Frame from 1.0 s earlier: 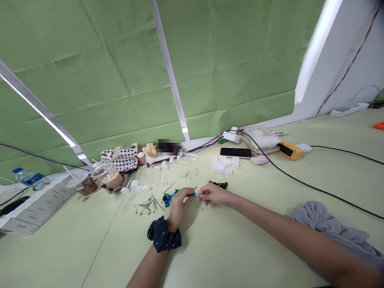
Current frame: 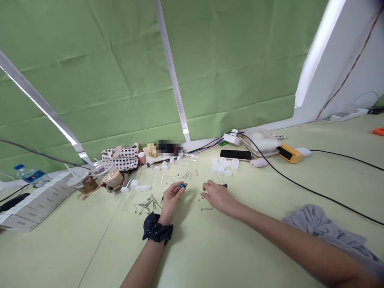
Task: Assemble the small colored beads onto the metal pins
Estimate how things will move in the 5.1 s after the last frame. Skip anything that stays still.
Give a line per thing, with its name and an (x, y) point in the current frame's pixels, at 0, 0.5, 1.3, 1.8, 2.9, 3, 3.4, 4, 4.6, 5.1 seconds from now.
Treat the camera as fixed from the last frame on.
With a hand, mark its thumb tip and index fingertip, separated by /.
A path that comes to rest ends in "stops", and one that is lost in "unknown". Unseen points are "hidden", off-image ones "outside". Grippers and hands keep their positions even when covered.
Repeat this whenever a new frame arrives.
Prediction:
blue metallic bead on a pin: (182, 186) (184, 190) (188, 189) (188, 189) (191, 192) (192, 193) (192, 191) (191, 191) (189, 191) (188, 190)
left hand: (184, 189)/(184, 183) (188, 193)/(185, 188) (188, 192)/(187, 188) (189, 193)/(187, 190) (192, 196)/(190, 192) (192, 196)/(190, 192) (192, 195)/(189, 191) (191, 194)/(189, 190) (190, 194)/(187, 189) (189, 193)/(186, 188)
right hand: (204, 195)/(206, 194) (211, 186)/(206, 189) (195, 191)/(192, 187) (196, 190)/(197, 187) (197, 185)/(197, 193) (197, 185)/(197, 188) (197, 186)/(198, 196) (195, 191)/(196, 186) (196, 189)/(193, 189) (194, 193)/(193, 196)

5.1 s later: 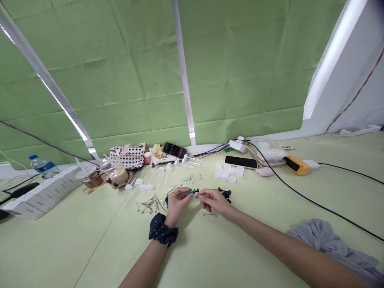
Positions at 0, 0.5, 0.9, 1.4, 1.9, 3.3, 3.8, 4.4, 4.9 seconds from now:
blue metallic bead on a pin: (192, 192) (194, 193) (192, 193) (191, 192) (192, 192) (198, 196) (197, 196) (194, 200) (199, 202)
left hand: (193, 195)/(190, 191) (194, 196)/(192, 192) (193, 195)/(190, 191) (192, 194)/(189, 190) (193, 195)/(191, 190) (199, 200)/(196, 196) (199, 200)/(196, 196) (199, 200)/(197, 200) (202, 205)/(203, 198)
right hand: (199, 196)/(197, 199) (199, 197)/(197, 197) (201, 195)/(197, 191) (200, 198)/(196, 196) (200, 198)/(197, 199) (202, 188)/(199, 190) (200, 191)/(200, 189) (199, 198)/(197, 188) (203, 194)/(198, 197)

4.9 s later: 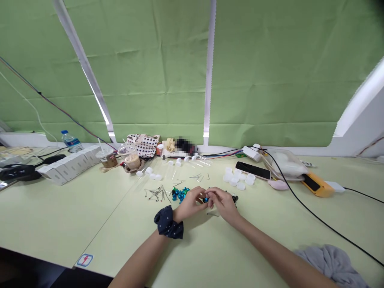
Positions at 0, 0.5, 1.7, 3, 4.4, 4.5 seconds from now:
small metal hex key: (213, 214) (213, 214) (213, 214) (212, 196) hidden hidden
left hand: (208, 203)/(210, 197) (176, 178)/(176, 172) (208, 200)/(206, 185) (209, 200)/(204, 183) (213, 208)/(207, 198) (212, 207)/(206, 198)
right hand: (210, 193)/(205, 195) (216, 187)/(209, 191) (215, 187)/(209, 197) (219, 183)/(214, 183) (212, 206)/(209, 195) (212, 206)/(209, 196)

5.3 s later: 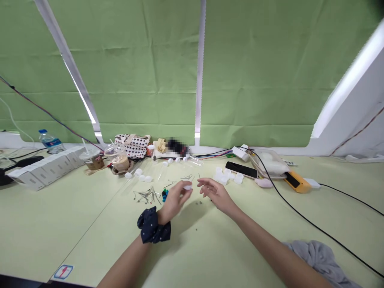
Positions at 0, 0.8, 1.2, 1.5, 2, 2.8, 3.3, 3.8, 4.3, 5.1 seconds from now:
clear plastic tube: (183, 191) (156, 148) (159, 150) (159, 151) stops
white plastic cap: (188, 187) (156, 144) (159, 147) stops
green metallic bead: (176, 196) (176, 196) (176, 196) (176, 196) (176, 196) hidden hidden hidden (155, 181) (173, 192)
long metal pin: hidden hidden hidden hidden hidden hidden hidden hidden (164, 184) (180, 190)
left hand: (190, 190)/(191, 185) (161, 148)/(158, 142) (163, 150)/(161, 145) (164, 152)/(162, 146) (171, 173)/(170, 170) (179, 192)/(178, 192) (149, 181)/(153, 181) unknown
right hand: (202, 189)/(198, 183) (202, 189)/(200, 194) (201, 191)/(200, 196) (203, 192)/(203, 197) (206, 195)/(206, 196) (205, 197)/(205, 198) (190, 230)/(188, 220) (192, 231)/(190, 222) (195, 207)/(193, 204) (197, 196)/(197, 192)

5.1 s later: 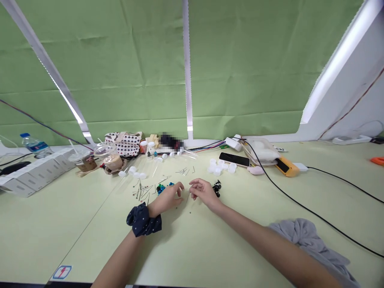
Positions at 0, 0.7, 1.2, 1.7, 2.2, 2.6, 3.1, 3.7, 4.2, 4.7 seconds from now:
green metallic bead: (167, 187) (186, 196) (187, 195) (170, 179) (168, 179) (168, 179) (169, 181) stops
long metal pin: (173, 185) (189, 189) (189, 189) (167, 174) (165, 172) (165, 173) (167, 175) stops
left hand: (182, 199)/(185, 192) (190, 199)/(191, 193) (191, 198)/(189, 193) (172, 180)/(170, 179) (171, 181)/(168, 178) (171, 181)/(168, 179) (173, 182)/(170, 179) stops
right hand: (190, 189)/(190, 185) (195, 182)/(195, 178) (193, 185)/(190, 179) (193, 193)/(191, 191) (196, 174)/(196, 172) (196, 168)/(196, 167) (199, 174)/(196, 175) (209, 184)/(200, 184) stops

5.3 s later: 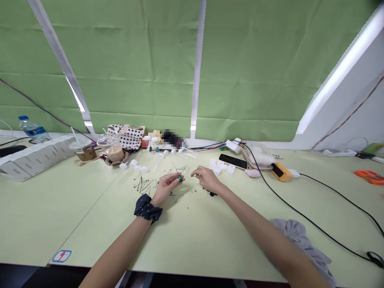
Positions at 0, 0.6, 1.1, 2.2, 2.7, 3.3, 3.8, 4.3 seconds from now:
long metal pin: (178, 172) (181, 174) (180, 175) (181, 176) (183, 177) (182, 176) (183, 176) (185, 178)
small metal hex key: (193, 176) (187, 179) (186, 179) (187, 180) (188, 180) (187, 180) (187, 184) hidden
left hand: (179, 180)/(181, 174) (183, 185)/(182, 179) (183, 185)/(182, 180) (185, 187)/(183, 183) stops
right hand: (198, 176)/(191, 177) (191, 180)/(182, 179) (189, 180)/(183, 180) (188, 178)/(188, 184) (189, 179)/(187, 183) (189, 180)/(186, 182) (187, 180)/(186, 184) (188, 181)/(189, 185)

